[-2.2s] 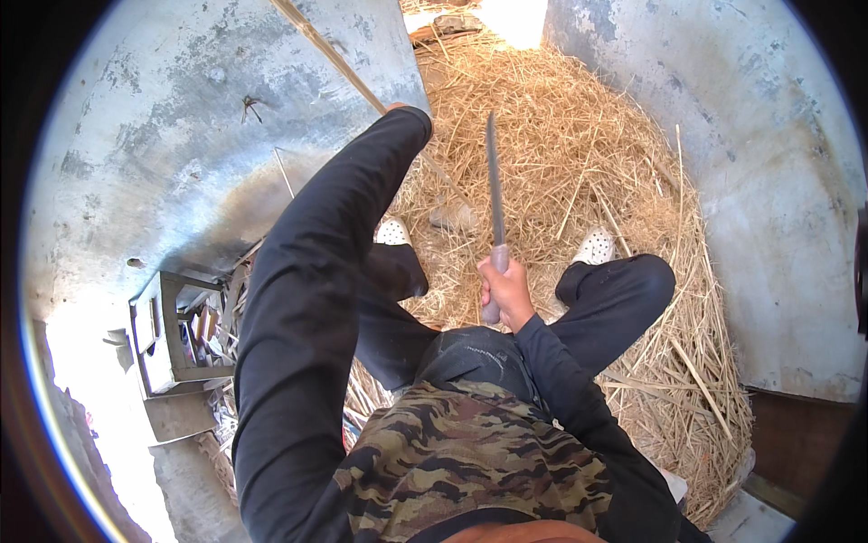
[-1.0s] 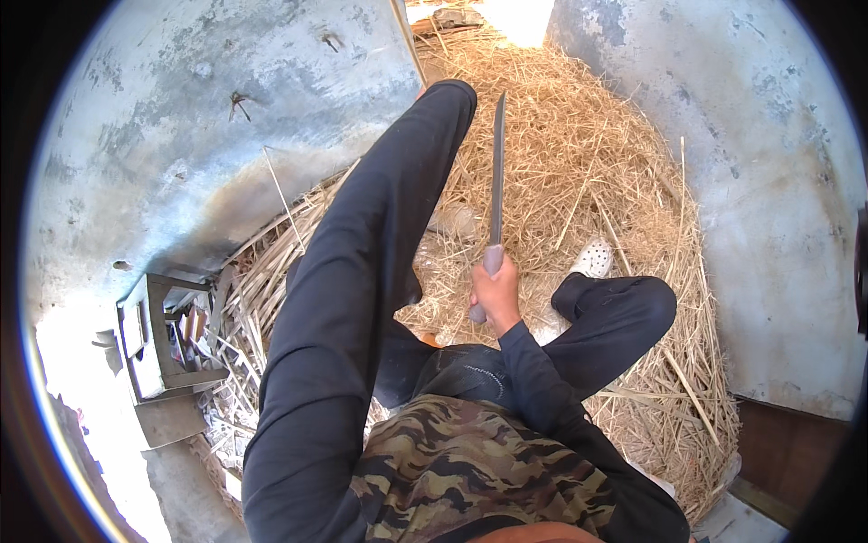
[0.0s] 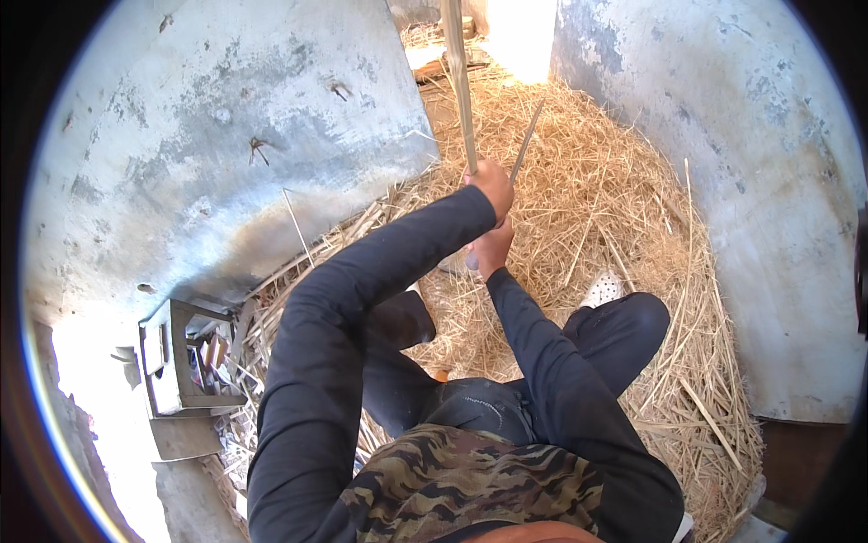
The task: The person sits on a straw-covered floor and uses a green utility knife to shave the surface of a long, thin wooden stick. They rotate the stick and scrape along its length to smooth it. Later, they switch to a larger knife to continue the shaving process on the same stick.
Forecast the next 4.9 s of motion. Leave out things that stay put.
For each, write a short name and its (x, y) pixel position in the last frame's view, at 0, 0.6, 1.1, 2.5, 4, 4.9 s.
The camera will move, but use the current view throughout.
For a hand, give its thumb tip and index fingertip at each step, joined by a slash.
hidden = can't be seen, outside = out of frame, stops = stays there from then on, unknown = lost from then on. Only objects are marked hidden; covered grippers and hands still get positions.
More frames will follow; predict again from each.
long thin bamboo stick: (469, 143) (441, 107) (409, 119) (419, 153) (390, 137) (384, 138)
large long-bladed knife with grey handle: (513, 179) (486, 197) (512, 279) (516, 268) (464, 267) (493, 230)
left hand: (492, 198)/(486, 197) (451, 116)/(460, 139) (383, 81)/(407, 116) (389, 73)/(404, 115) (361, 109)/(389, 140) (366, 108)/(391, 143)
right hand: (473, 213)/(485, 212) (474, 223)/(479, 229) (496, 306)/(500, 311) (504, 316)/(509, 321) (458, 320)/(463, 321) (463, 300)/(468, 301)

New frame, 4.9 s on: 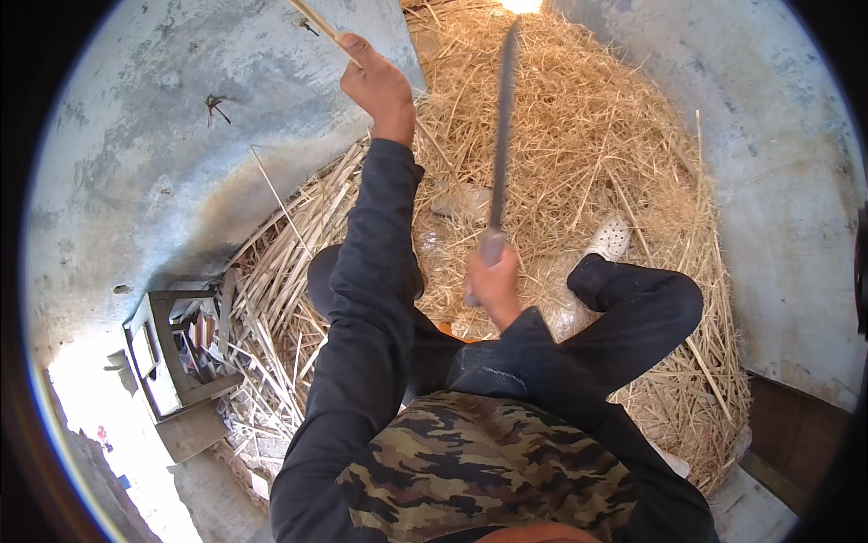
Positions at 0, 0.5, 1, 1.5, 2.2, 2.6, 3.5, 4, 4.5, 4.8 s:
long thin bamboo stick: (369, 75) (347, 68) (356, 62) (420, 65) (380, 73) (399, 72) (384, 68) (364, 69) (402, 62) (406, 61)
large long-bladed knife with grey handle: (500, 176) (475, 197) (452, 228) (479, 213) (441, 183) (448, 181) (479, 230) (471, 205) (494, 213) (502, 199)
left hand: (344, 40)/(378, 80) (322, 43)/(359, 77) (311, 40)/(351, 70) (396, 24)/(414, 69) (361, 49)/(391, 90) (378, 43)/(404, 89) (359, 37)/(387, 77) (350, 55)/(382, 85) (391, 51)/(418, 84) (397, 49)/(423, 84)
right hand: (470, 257)/(476, 257) (459, 269)/(465, 268) (453, 278)/(458, 275) (473, 274)/(479, 271) (442, 261)/(445, 254) (444, 263)/(448, 253) (463, 271)/(466, 272) (474, 266)/(475, 263) (485, 281)/(489, 278) (493, 278)/(499, 274)

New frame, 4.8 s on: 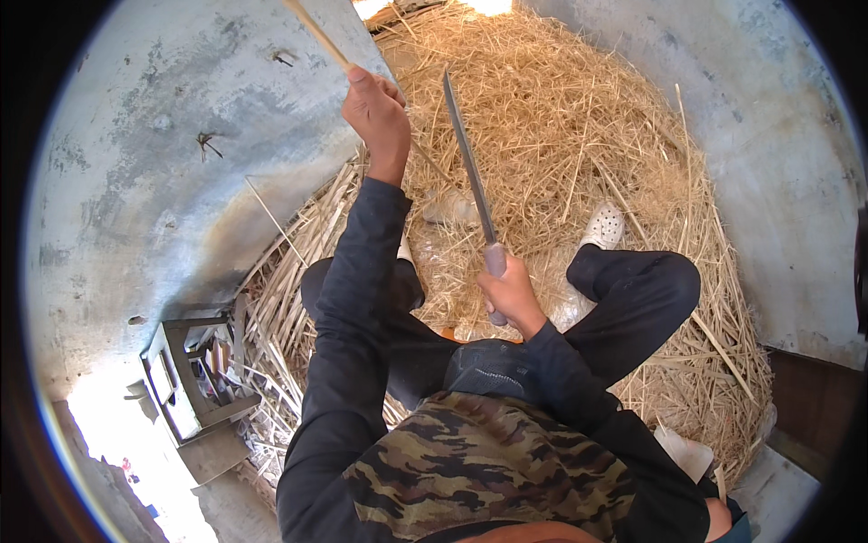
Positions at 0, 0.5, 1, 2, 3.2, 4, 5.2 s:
long thin bamboo stick: (361, 81) (354, 79) (311, 91) (347, 84) (383, 59) (377, 82) (305, 101)
large long-bladed knife with grey handle: (480, 198) (461, 221) (461, 227) (510, 175) (497, 217) (469, 238) (483, 259)
left hand: (349, 72)/(382, 99) (327, 64)/(364, 88) (287, 83)/(325, 98) (322, 61)/(355, 88) (389, 33)/(397, 56) outside (198, 59)/(246, 75)
right hand: (479, 276)/(485, 272) (454, 277)/(460, 276) (456, 275)/(460, 274) (496, 260)/(503, 258) (500, 290)/(508, 286) (474, 306)/(480, 304) (483, 289)/(489, 289)

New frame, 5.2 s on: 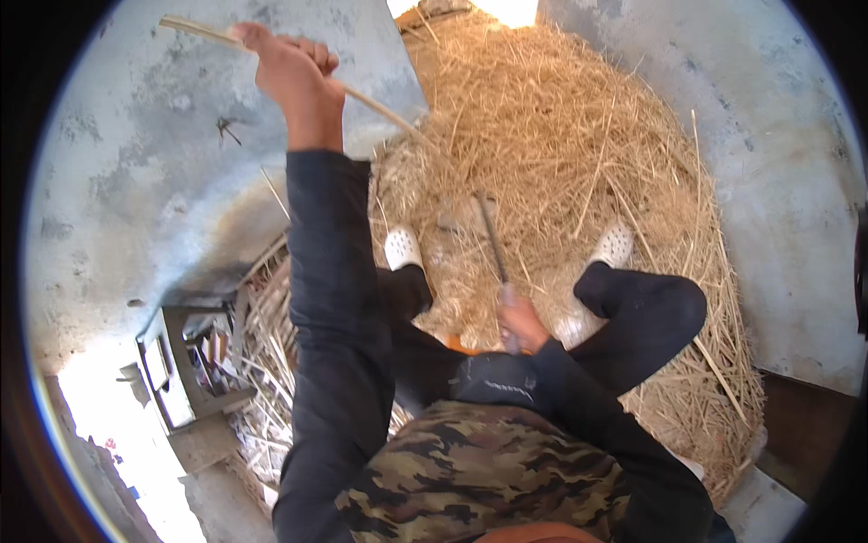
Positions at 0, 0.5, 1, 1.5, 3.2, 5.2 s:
long thin bamboo stick: (346, 90) (366, 90) (373, 87) (430, 79) (448, 74) (418, 57)
large long-bladed knife with grey handle: (499, 265) (478, 250) (525, 209) (496, 210) (530, 225) (459, 183)
left hand: (236, 31)/(285, 55) (262, 2)/(306, 38) (366, 47)/(380, 87) (416, 50)/(439, 91) (453, 49)/(457, 97) (413, 23)/(420, 66)
right hand: (497, 294)/(503, 294) (490, 298)/(495, 297) (514, 280)/(522, 278) (486, 281)/(491, 281) (516, 289)/(523, 288) (447, 257)/(453, 255)

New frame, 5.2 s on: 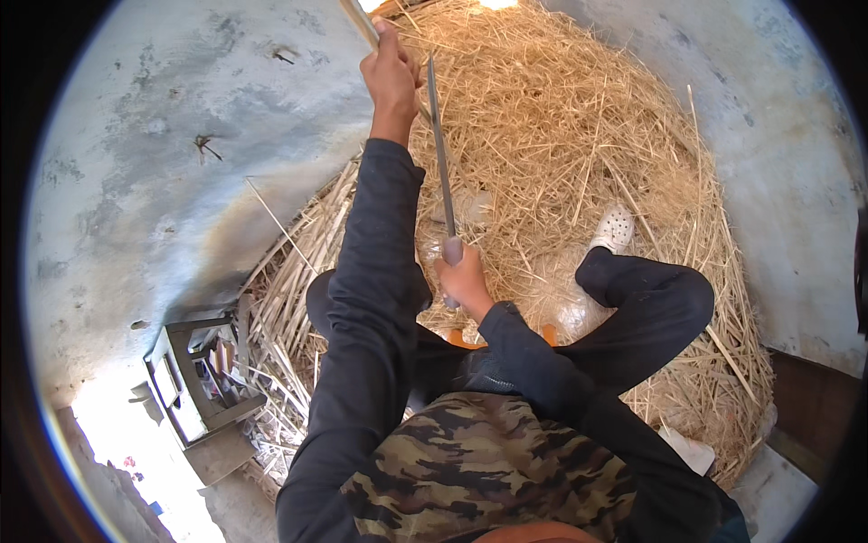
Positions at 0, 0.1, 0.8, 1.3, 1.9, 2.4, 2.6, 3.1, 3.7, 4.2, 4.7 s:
long thin bamboo stick: (385, 57) (378, 56) (242, 188) (324, 173) (334, 31) (341, 243) (340, 258) (335, 213) (384, 290) (320, 388) (291, 391)
large long-bladed knife with grey handle: (445, 183) (446, 196) (613, 189) (592, 245) (648, 252) (564, 179) (417, 149) (478, 161) (517, 183) (492, 238) (463, 270)
left hand: (377, 22)/(389, 67) (368, 25)/(381, 68) (206, 154)/(258, 200) (334, 122)/(356, 194) outside/(405, 14) (484, 215)/(452, 232) (457, 246)/(448, 249) (452, 240)/(439, 236) (353, 352)/(303, 374) (286, 385)/(344, 359) (283, 436)/(339, 397)
right hand: (438, 261)/(445, 258) (441, 264)/(446, 262) (556, 270)/(561, 272) (547, 328)/(552, 328) (588, 333)/(592, 333) (533, 258)/(547, 220) (465, 254)/(472, 226) (457, 242)/(463, 244) (480, 247)/(487, 259) (472, 279)/(479, 283) (467, 295)/(474, 307)

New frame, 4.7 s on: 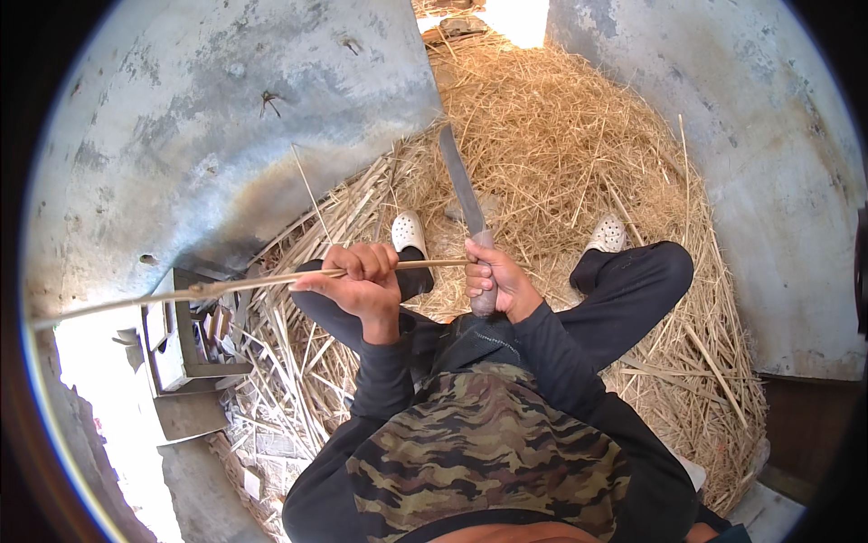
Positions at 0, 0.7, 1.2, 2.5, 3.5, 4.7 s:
long thin bamboo stick: (305, 277) (280, 167) (371, 112) (421, 71) (402, 84) (413, 83)
large long-bladed knife with grey handle: (472, 217) (593, 216) (517, 229) (501, 242) (513, 205) (497, 219)
left hand: (289, 292)/(351, 276) (245, 184)/(299, 174) (398, 132)/(423, 144) (435, 92)/(448, 112) (421, 100)/(437, 123) (429, 104)/(442, 127)
right hand: (472, 239)/(477, 252) (570, 243)/(583, 241) (512, 267)/(518, 268) (496, 276)/(498, 279) (502, 249)/(503, 252) (491, 261)/(495, 265)

